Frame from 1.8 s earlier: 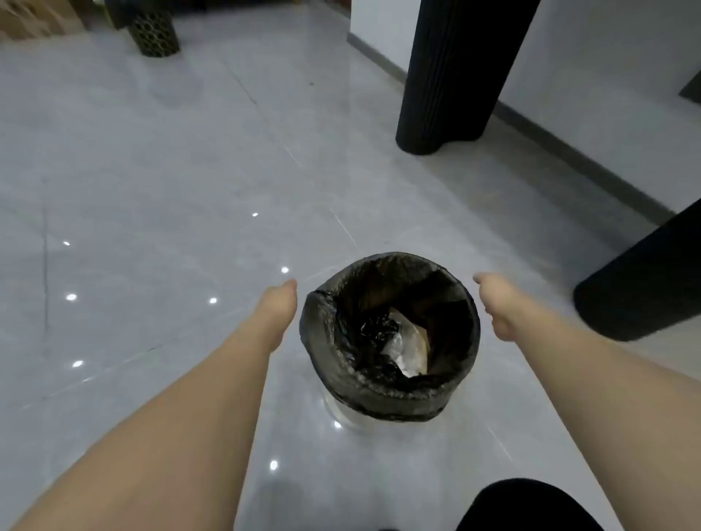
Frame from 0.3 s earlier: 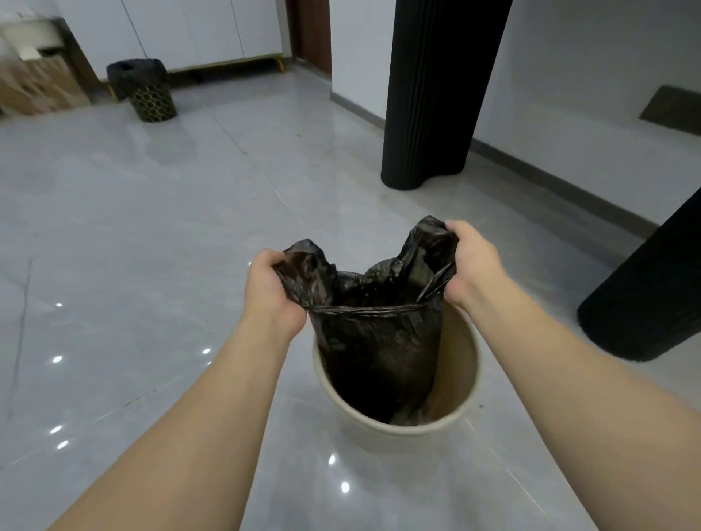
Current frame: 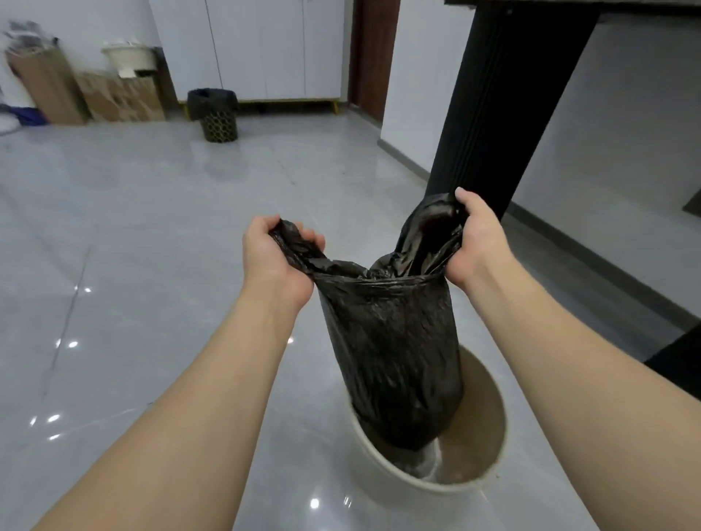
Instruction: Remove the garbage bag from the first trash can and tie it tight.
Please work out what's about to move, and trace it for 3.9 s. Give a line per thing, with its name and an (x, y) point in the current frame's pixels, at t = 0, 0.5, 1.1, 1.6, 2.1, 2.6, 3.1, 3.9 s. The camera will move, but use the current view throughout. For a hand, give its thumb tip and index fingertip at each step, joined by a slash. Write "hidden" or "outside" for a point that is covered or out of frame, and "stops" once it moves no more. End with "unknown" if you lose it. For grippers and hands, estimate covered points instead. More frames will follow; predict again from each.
black garbage bag: (392, 334) (289, 224) (250, 372) (251, 351) (261, 370) (221, 380) (217, 458) (227, 415)
left hand: (285, 217)/(291, 227) (121, 2)/(123, 26) (181, 401)/(178, 409) (252, 389)/(243, 378) (223, 373)/(228, 363) (137, 416)/(136, 397) outside (181, 467)/(173, 447)
right hand: (447, 192)/(431, 205) outside/(321, 22) (299, 311)/(302, 309) (303, 267)/(305, 268) (289, 327)/(279, 316) (250, 336)/(281, 315) (263, 409)/(272, 406) (272, 393)/(281, 407)

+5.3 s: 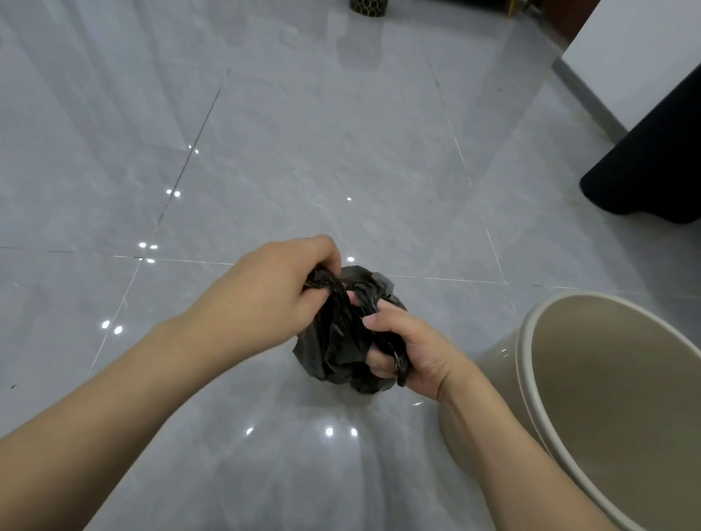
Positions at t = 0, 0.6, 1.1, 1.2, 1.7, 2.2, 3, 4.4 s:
black garbage bag: (346, 332) (345, 364) (366, 357) (361, 359) (366, 374) (366, 372) (375, 362) (346, 366)
left hand: (322, 281)/(340, 277) (344, 285)/(352, 282) (348, 296)/(363, 298) (345, 294)/(359, 298) (366, 329)/(365, 309) (340, 323)/(370, 325) (378, 350)/(367, 316) (295, 302)/(286, 321)
right hand: (363, 323)/(342, 303) (376, 326)/(389, 333) (401, 314)/(381, 293) (390, 326)/(374, 283) (392, 324)/(390, 331) (387, 335)/(392, 338) (411, 315)/(383, 317) (399, 341)/(420, 354)

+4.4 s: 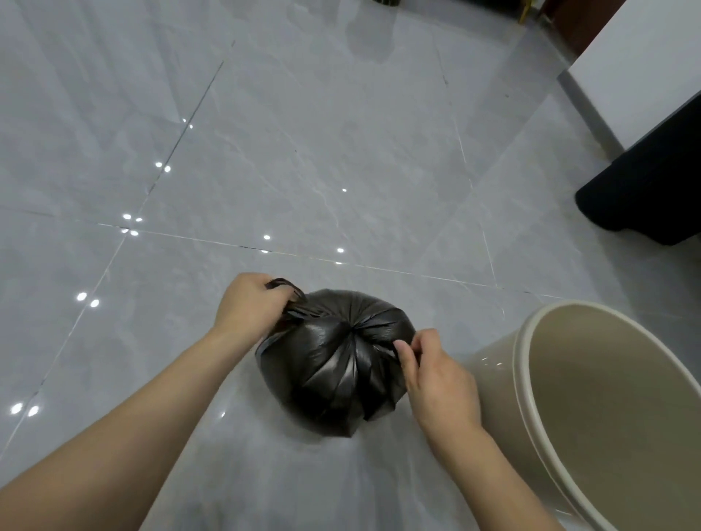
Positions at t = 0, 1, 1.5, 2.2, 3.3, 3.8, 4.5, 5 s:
black garbage bag: (340, 357) (369, 333) (362, 349) (359, 354) (351, 379) (350, 377) (352, 376) (358, 377)
left hand: (291, 288)/(280, 306) (349, 384)/(342, 384) (341, 310)/(344, 310) (340, 297)/(345, 307) (350, 342)/(353, 341) (352, 335)/(355, 338) (351, 335)/(354, 338) (365, 342)/(362, 338)
right hand: (397, 337)/(416, 351) (387, 320)/(371, 316) (326, 364)/(345, 365) (378, 346)/(374, 317) (367, 357)/(375, 365) (375, 350)/(395, 355) (374, 354)/(381, 362) (400, 348)/(386, 319)

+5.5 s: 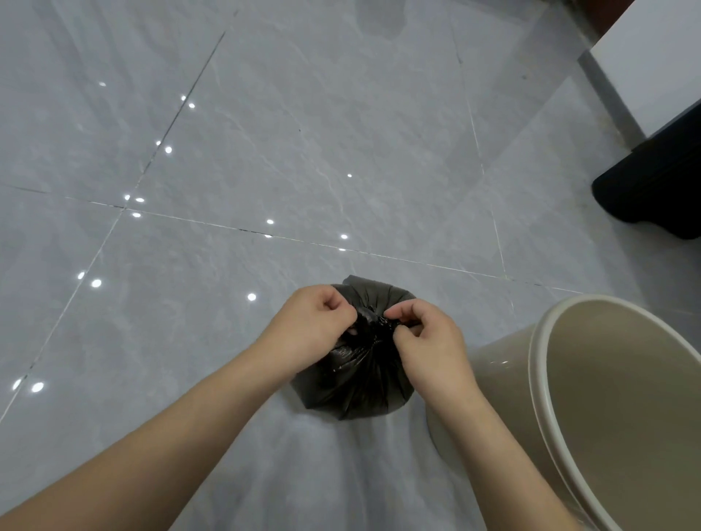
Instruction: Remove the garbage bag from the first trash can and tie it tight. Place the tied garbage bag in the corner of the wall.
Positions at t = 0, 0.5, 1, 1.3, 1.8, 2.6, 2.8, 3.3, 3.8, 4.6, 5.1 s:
black garbage bag: (359, 353) (356, 346) (357, 348) (356, 336) (477, 170) hidden hidden hidden hidden hidden hidden
left hand: (349, 311)/(348, 320) (324, 299)/(348, 305) (351, 313)/(342, 308) (332, 275)/(338, 272) (442, 108)/(442, 109) unknown
right hand: (402, 331)/(383, 316) (406, 323)/(386, 305) (392, 339)/(381, 319) (406, 306)/(395, 301) (544, 149)/(524, 142) unknown

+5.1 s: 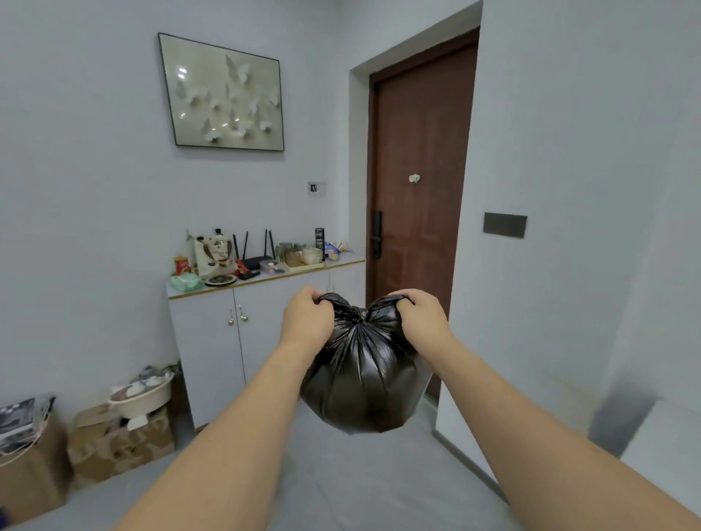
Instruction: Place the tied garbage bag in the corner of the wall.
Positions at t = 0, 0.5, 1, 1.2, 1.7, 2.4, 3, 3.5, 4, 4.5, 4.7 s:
black garbage bag: (365, 368) (269, 304) (263, 273) (267, 269) (330, 284) (384, 302) (441, 310) (482, 343) (475, 433) (482, 491) (479, 497)
left hand: (322, 301)/(332, 301) (239, 255)/(245, 254) (242, 237)/(247, 237) (249, 234)/(255, 236) (315, 242)/(323, 245) (369, 253)/(373, 260) (432, 264)/(438, 268) (469, 298)/(476, 301) (467, 388)/(472, 391) (471, 454)/(475, 457) (476, 457)/(480, 461)
right hand: (405, 299)/(384, 297) (293, 259)/(281, 257) (280, 238)/(270, 235) (282, 237)/(271, 233) (332, 251)/(328, 249) (395, 270)/(389, 265) (458, 285)/(447, 277) (505, 321)/(498, 319) (498, 412)/(495, 409) (498, 486)/(496, 481) (498, 491)/(493, 486)

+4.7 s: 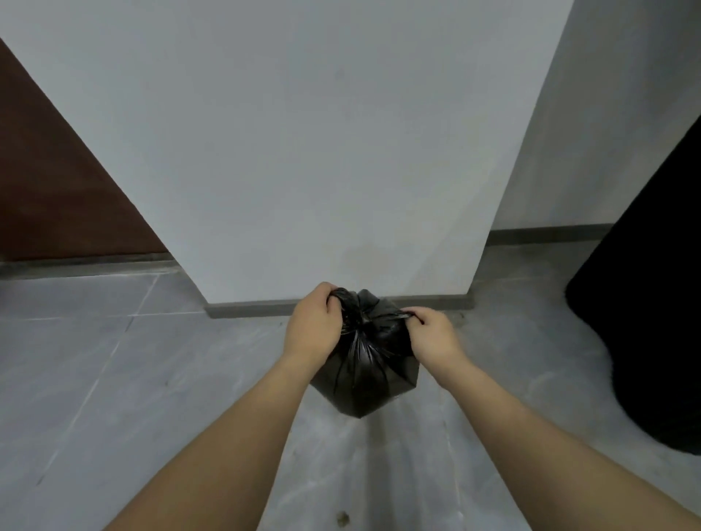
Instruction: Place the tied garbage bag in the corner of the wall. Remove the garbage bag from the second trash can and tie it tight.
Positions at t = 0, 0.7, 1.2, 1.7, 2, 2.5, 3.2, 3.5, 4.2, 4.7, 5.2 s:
black garbage bag: (367, 351) (412, 338) (419, 342) (414, 342) (426, 347) (426, 347) (426, 347) (426, 347) (426, 347) hidden hidden
left hand: (331, 297)/(342, 298) (370, 297)/(381, 297) (385, 313)/(398, 309) (382, 310)/(381, 298) (367, 306)/(362, 289) (332, 305)/(328, 287) (287, 179)/(283, 157) unknown
right hand: (412, 321)/(393, 319) (446, 299)/(429, 295) (454, 312)/(440, 300) (439, 302)/(444, 291) (416, 299)/(423, 283) (398, 302)/(403, 283) (359, 165)/(376, 142) unknown

